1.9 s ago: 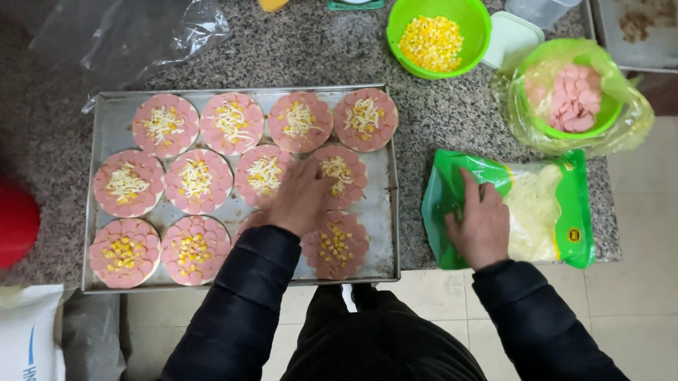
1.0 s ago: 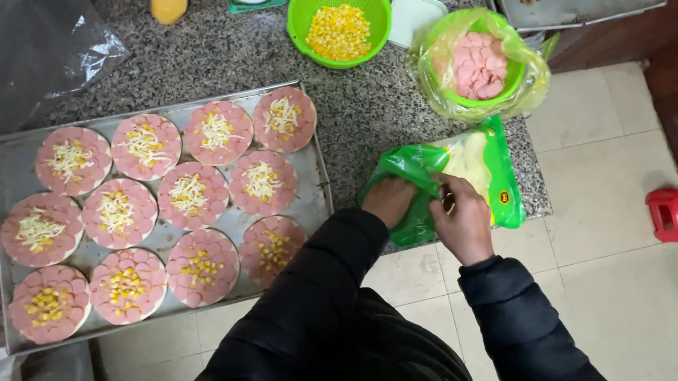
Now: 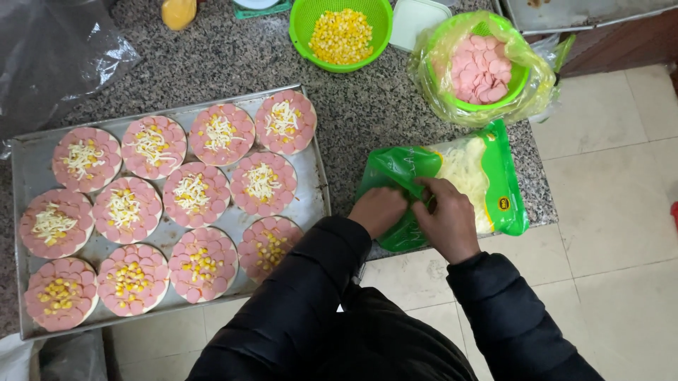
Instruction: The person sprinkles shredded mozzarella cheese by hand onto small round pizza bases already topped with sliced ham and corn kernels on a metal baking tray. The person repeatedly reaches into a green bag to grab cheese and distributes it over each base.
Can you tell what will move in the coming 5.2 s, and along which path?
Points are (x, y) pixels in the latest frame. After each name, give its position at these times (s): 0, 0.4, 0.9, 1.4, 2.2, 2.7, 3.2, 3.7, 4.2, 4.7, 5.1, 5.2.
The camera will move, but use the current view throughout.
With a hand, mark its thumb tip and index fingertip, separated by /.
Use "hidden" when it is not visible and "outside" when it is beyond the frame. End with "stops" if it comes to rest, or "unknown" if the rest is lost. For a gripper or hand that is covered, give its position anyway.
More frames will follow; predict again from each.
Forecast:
pinch of shredded mozzarella: (391, 198) (389, 196) (303, 195) (58, 287) (64, 287) (64, 291) (60, 291) stops
left hand: (395, 198)/(389, 214) (388, 192)/(390, 193) (301, 196)/(307, 184) (68, 283)/(70, 274) (10, 285)/(24, 272) (30, 287)/(39, 278) (21, 291)/(33, 284) (20, 307)/(37, 308) (41, 317)/(47, 301) (34, 294)/(46, 287) (23, 306)/(33, 296) (25, 307)/(36, 296)
right hand: (421, 204)/(417, 182) (415, 198)/(415, 180) (291, 167)/(282, 181) (54, 281)/(85, 236) (84, 258)/(90, 253) (85, 269)/(92, 262) (79, 262)/(78, 258) (75, 269)/(76, 263) (73, 266)/(74, 259) (79, 262)/(81, 253) (72, 266)/(68, 267) (69, 265)/(67, 267)

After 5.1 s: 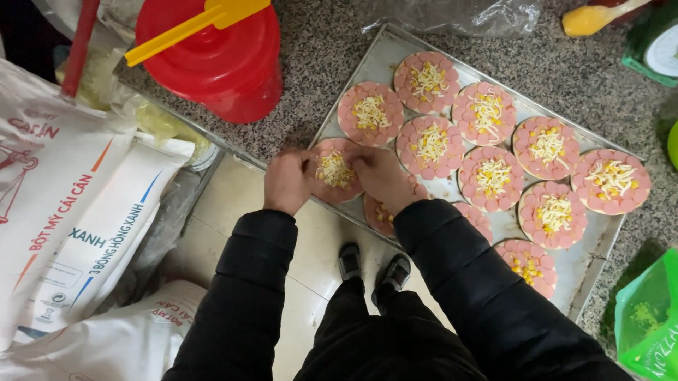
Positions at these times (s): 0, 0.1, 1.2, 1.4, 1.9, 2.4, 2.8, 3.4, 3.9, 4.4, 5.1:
green mozzarella bag: (653, 320) (653, 320) (653, 320) (653, 320) outside outside outside outside outside outside outside
pinch of shredded mozzarella: hidden hidden hidden hidden hidden hidden hidden hidden outside (668, 322) (667, 317)
left hand: (316, 161)/(320, 158) (317, 163)/(321, 159) (320, 154)/(327, 154) (331, 157)/(328, 157) (579, 242)/(591, 229) (673, 325)/(676, 321) (654, 316)/(652, 317) (648, 313)/(640, 321) outside/(671, 327) (659, 324)/(654, 313) (664, 310)/(652, 310)
right hand: (358, 157)/(347, 153) (357, 155)/(346, 153) (350, 143)/(358, 155) (391, 151)/(387, 148) (646, 307)/outside outside outside outside (674, 332)/outside (657, 332)/(670, 321) (659, 327)/(672, 319)

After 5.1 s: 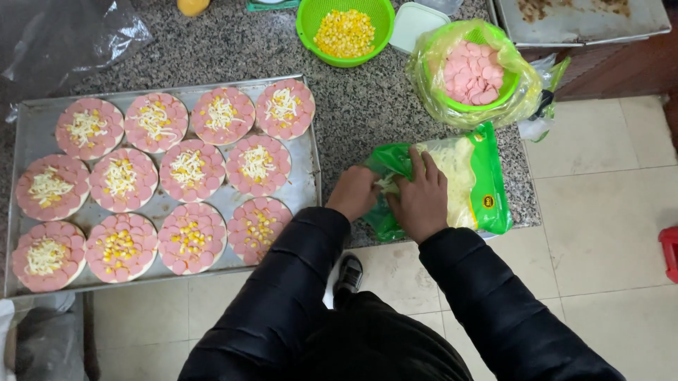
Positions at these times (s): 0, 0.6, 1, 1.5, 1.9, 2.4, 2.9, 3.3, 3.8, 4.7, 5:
pinch of shredded mozzarella: (387, 184) (309, 180) (138, 234) (123, 250) (128, 247) (122, 250) (122, 250) (124, 246) (116, 251) stops
left hand: (379, 181)/(378, 186) (306, 188)/(308, 175) (148, 231)/(151, 225) (91, 259)/(94, 244) (103, 242)/(110, 230) (93, 250)/(102, 233) (91, 257)/(101, 252) (103, 256)/(108, 246) (96, 261)/(104, 251) (86, 255)/(94, 246) (154, 239)/(163, 230)
right hand: (389, 195)/(396, 182) (321, 149)/(315, 161) (130, 220)/(149, 216) (139, 239)/(143, 234) (141, 234)/(140, 231) (135, 239)/(134, 232) (132, 243)/(133, 235) (136, 228)/(136, 227) (129, 236)/(131, 236) (183, 214)/(190, 209) (201, 228)/(195, 226)

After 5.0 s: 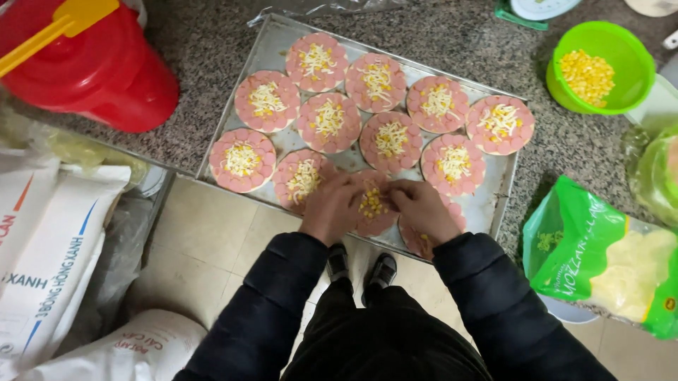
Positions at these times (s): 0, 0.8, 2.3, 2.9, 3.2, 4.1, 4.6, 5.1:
pinch of shredded mozzarella: hidden hidden (570, 244) (555, 241) (555, 245) (542, 226) (429, 203) (372, 202)
left hand: (363, 189)/(364, 183) (393, 211)/(407, 190) (567, 243)/(556, 251) (552, 230)/(545, 234) (545, 244)/(548, 238) (548, 231)/(534, 222) (440, 203)/(445, 203) (377, 202)/(381, 197)
right hand: (390, 196)/(378, 190) (432, 186)/(412, 183) (562, 250)/(571, 243) (567, 251)/(575, 245) (556, 254)/(567, 242) (580, 236)/(579, 227) (438, 185)/(426, 197) (369, 196)/(370, 193)

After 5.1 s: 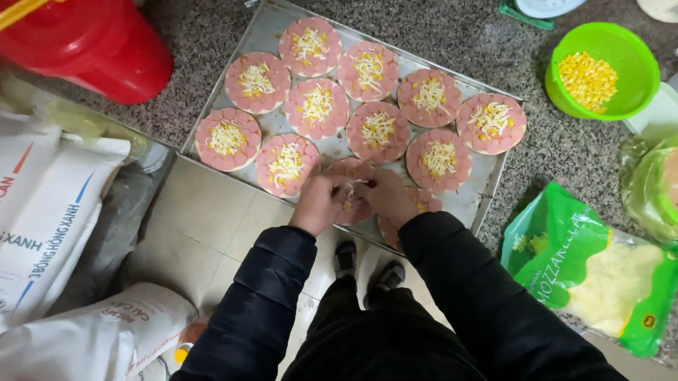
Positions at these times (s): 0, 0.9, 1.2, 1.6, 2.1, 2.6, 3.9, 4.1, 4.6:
left hand: (352, 186)/(357, 182) (350, 185)/(356, 179) (348, 175)/(357, 170) (351, 186)/(358, 169) (343, 192)/(350, 191) (340, 196)/(344, 193) (337, 197)/(348, 181) (361, 196)/(371, 182) (429, 212)/(436, 207)
right hand: (351, 183)/(354, 181) (365, 183)/(358, 178) (362, 176)/(359, 170) (360, 176)/(358, 171) (364, 178)/(359, 172) (361, 176)/(359, 173) (447, 204)/(428, 203) (452, 206)/(430, 200) (513, 228)/(553, 207)

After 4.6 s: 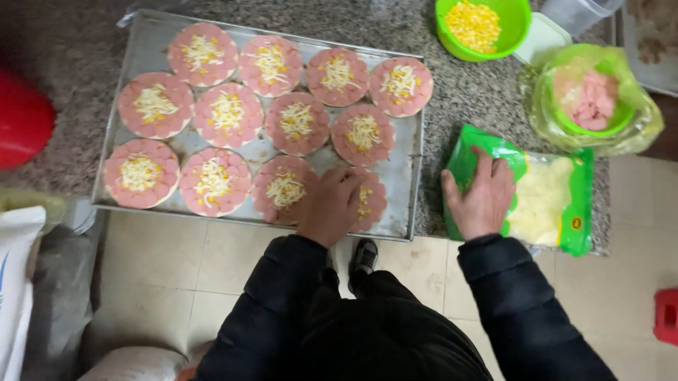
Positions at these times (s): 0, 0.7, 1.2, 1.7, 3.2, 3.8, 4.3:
pinch of shredded mozzarella: hidden hidden (483, 186) (477, 182) (466, 176) (477, 183) hidden
left hand: (363, 187)/(369, 180) (474, 186)/(472, 191) (481, 179)/(479, 182) (473, 173)/(471, 177) (466, 171)/(464, 163) (470, 188)/(475, 177) (467, 179)/(464, 183)
right hand: (442, 179)/(468, 150) (519, 206)/(504, 188) (476, 195)/(483, 186) (473, 195)/(484, 178) (477, 193)/(486, 187) (480, 191)/(487, 181) (481, 190)/(488, 179)

